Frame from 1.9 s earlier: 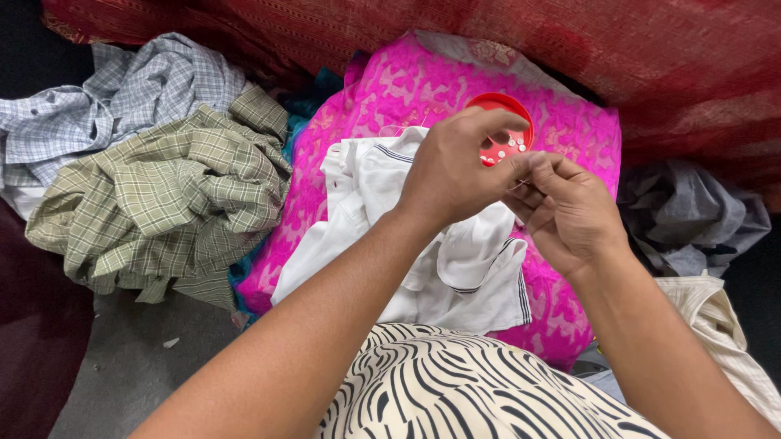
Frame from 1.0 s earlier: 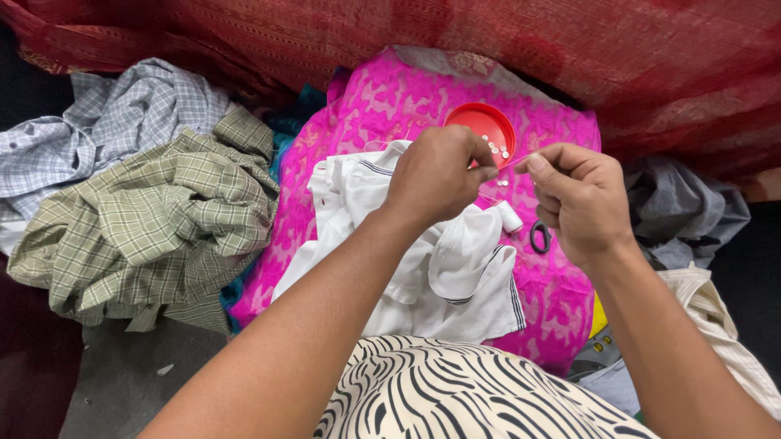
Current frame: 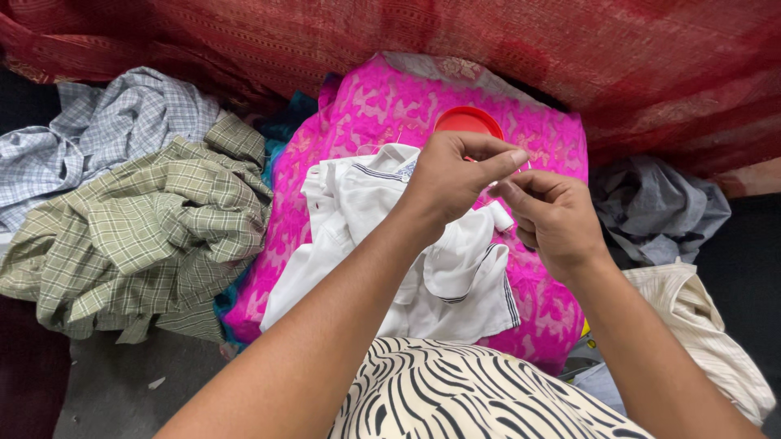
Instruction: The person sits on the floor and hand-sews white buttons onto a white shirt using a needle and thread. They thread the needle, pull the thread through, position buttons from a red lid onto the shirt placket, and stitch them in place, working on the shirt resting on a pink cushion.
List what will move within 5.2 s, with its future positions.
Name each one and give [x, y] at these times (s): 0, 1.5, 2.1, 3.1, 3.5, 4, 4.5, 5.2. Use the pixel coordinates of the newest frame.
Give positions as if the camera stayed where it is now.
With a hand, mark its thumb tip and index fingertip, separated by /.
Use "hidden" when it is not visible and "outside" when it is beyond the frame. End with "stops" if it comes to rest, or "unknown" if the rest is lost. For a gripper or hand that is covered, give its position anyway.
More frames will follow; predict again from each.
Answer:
sewing needle: hidden [501, 195] [529, 171] [543, 164] [539, 177] [534, 193] [546, 167] [521, 182]
length of white thread: [508, 174] [499, 195] [510, 169] [521, 170] [498, 200] [529, 204] [523, 173] [517, 183]
left hand: [522, 154]/[522, 155] [496, 199]/[473, 195] [489, 166]/[473, 158] [501, 173]/[494, 182] [501, 182]/[495, 181] [518, 216]/[504, 208] [500, 180]/[475, 175] [508, 186]/[504, 179]
right hand: [507, 187]/[496, 194] [509, 196]/[502, 202] [549, 169]/[541, 176] [557, 160]/[552, 164] [505, 220]/[496, 219] [549, 190]/[542, 192] [569, 167]/[561, 172] [538, 181]/[529, 188]

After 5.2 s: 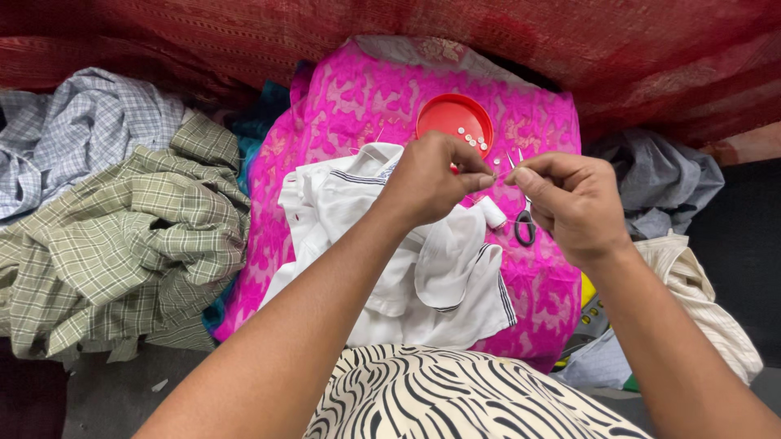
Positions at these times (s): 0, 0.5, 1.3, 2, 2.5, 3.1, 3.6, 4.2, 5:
sewing needle: [504, 177] [504, 184] [536, 160] [546, 175] [552, 187] [537, 167] [592, 127] hidden hidden
length of white thread: [500, 178] [499, 183] [513, 167] [517, 184] [545, 196] [519, 159] [467, 110] [509, 156] [506, 159]
left hand: [491, 182]/[486, 173] [490, 186]/[473, 182] [486, 170]/[462, 164] [536, 153]/[532, 152] [538, 211]/[521, 198] [497, 145]/[475, 147] [339, 86]/[319, 93] [499, 152]/[493, 130] [555, 199]/[534, 154]
right hand: [522, 175]/[514, 183] [520, 182]/[514, 185] [555, 158]/[549, 163] [510, 213]/[502, 216] [578, 177]/[568, 180] [562, 174]/[550, 179] [617, 121]/[610, 135] [533, 159]/[525, 163] [547, 179]/[538, 168]

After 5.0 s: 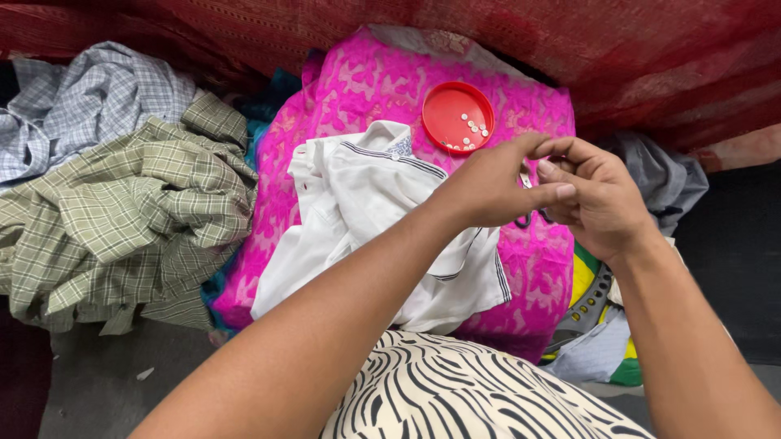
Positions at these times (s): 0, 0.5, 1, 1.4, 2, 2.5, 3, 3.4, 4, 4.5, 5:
white shirt with striped trim: [388, 232] [388, 232] [388, 232] [388, 232] [393, 232] [416, 223] [416, 222] [418, 219] [432, 223] [433, 229] [403, 241]
sewing needle: hidden [538, 161] hidden hidden hidden [511, 196] [510, 208] [509, 217] hidden hidden [565, 198]
length of white thread: [511, 146] [510, 149] [531, 122] [588, 164] [581, 162] [566, 178] hidden hidden hidden hidden [511, 190]
left hand: [557, 186]/[537, 144] [480, 118]/[459, 123] [398, 115]/[389, 96] [396, 132]/[390, 110] [453, 192]/[430, 179] [475, 165]/[465, 155] [501, 166]/[491, 152] [503, 145]/[498, 138] [485, 122]/[472, 130] [447, 94]/[434, 106] [399, 145]/[415, 124]
right hand: [549, 167]/[541, 156] [565, 163]/[553, 164] [688, 143]/[685, 126] [749, 145]/[721, 142] [768, 137]/[744, 134] [490, 221]/[497, 224] [489, 225]/[501, 226] [487, 210]/[501, 216] [578, 182]/[581, 183] [575, 182]/[570, 185] [577, 166]/[569, 176]

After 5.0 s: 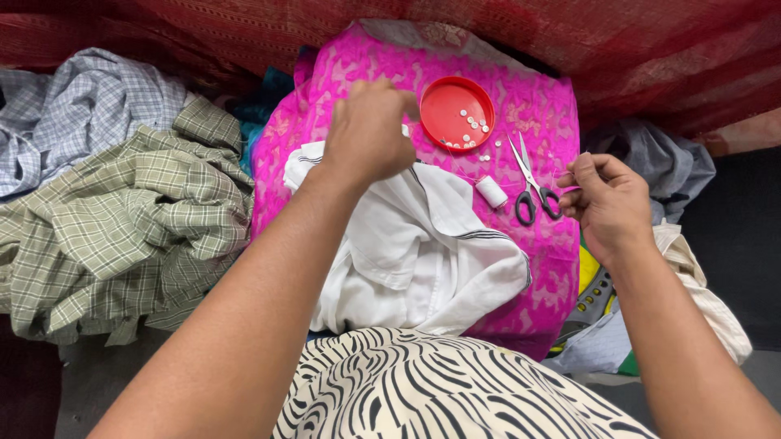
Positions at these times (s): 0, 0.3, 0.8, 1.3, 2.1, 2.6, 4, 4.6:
white shirt with striped trim: [403, 241] [401, 239] [391, 238] [396, 235] [399, 237] [392, 236] [392, 238] [385, 234]
sewing needle: [569, 190] [545, 178] [506, 158] hidden hidden hidden hidden hidden
length of white thread: [512, 184] [582, 162] [478, 172] hidden hidden [568, 159] [553, 174] hidden
small white button: hidden hidden hidden hidden hidden [483, 128] [445, 177] hidden
left hand: [395, 143]/[411, 120] [397, 196]/[425, 179] [426, 165]/[440, 160] [399, 155]/[409, 151] [430, 185]/[432, 179] [434, 203]/[428, 190] [440, 182]/[438, 172] [453, 187]/[445, 174]
right hand: [581, 157]/[573, 167] [756, 145]/[737, 145] [514, 153]/[508, 155] [466, 156]/[467, 158] [526, 157]/[534, 152] [482, 139]/[486, 131] [455, 182]/[453, 186] [492, 157]/[490, 131]

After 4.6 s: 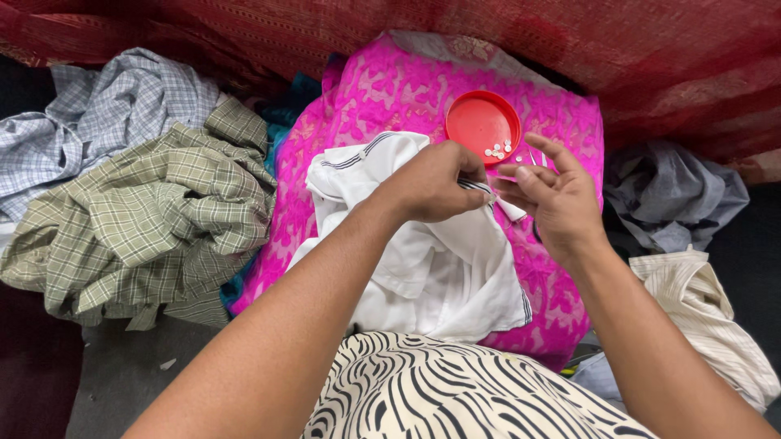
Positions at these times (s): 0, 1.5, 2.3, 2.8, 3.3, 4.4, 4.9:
white shirt with striped trim: [411, 240] [421, 234] [429, 242] [415, 238] [411, 240] [410, 234] [414, 229]
left hand: [482, 200]/[475, 186] [471, 194]/[468, 184] [383, 141]/[416, 118] [472, 190]/[490, 161] [464, 198]/[465, 186] [432, 159]/[438, 149] [479, 213]/[497, 192]
right hand: [522, 173]/[522, 147] [495, 204]/[487, 193] [513, 214]/[511, 208] [509, 210]/[508, 204] [516, 194]/[510, 180] [501, 143]/[504, 144] [555, 170]/[556, 171]

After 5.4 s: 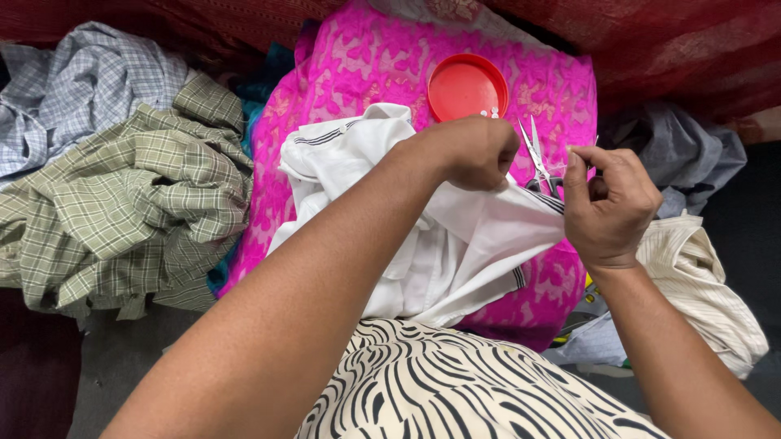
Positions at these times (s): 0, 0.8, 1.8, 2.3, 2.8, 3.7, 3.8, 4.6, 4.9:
small white button: hidden hidden hidden [494, 126] [494, 126] [495, 126] [494, 126] [477, 159] [476, 159]
left hand: [488, 181]/[491, 176] [511, 211]/[500, 191] [487, 193]/[480, 191] [460, 191]/[461, 187] [465, 164]/[464, 168] [467, 163]/[465, 165] [467, 162]/[465, 164] [477, 151]/[467, 165] [479, 160]/[470, 162]
right hand: [571, 156]/[574, 154] [565, 172]/[569, 170] [535, 165]/[539, 162] [504, 118]/[508, 111] [501, 128]/[507, 119] [502, 131]/[510, 123] [501, 130]/[512, 128] [485, 157]/[486, 162] [492, 155]/[489, 158]

